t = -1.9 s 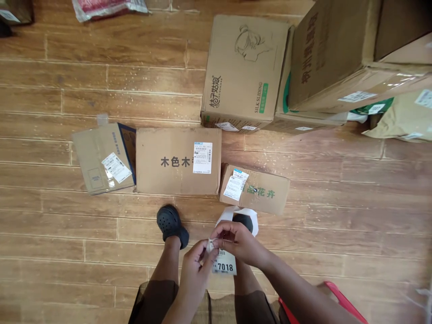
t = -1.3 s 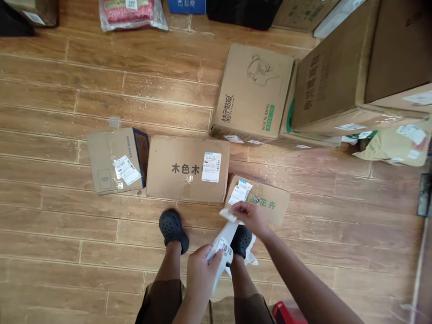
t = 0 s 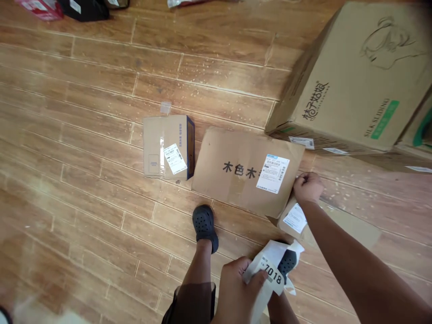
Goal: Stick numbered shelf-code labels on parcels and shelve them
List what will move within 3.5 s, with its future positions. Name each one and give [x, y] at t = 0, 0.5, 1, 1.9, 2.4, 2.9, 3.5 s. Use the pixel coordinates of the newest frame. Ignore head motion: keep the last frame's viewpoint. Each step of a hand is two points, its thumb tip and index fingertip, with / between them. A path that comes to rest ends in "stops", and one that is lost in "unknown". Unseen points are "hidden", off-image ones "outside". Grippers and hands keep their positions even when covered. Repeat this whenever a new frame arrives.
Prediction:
strip of numbered labels: [268, 274] [267, 272] [262, 269] [269, 270] [268, 267] [253, 260] [187, 278]
left hand: [260, 268]/[258, 274] [226, 227]/[229, 225] [260, 265]/[259, 274] [265, 265]/[264, 275] [263, 263]/[263, 273] [248, 255]/[248, 263] [173, 243]/[190, 238]
right hand: [301, 179]/[301, 179] [295, 169]/[300, 171] [305, 164]/[303, 166] [296, 168]/[313, 160] unknown

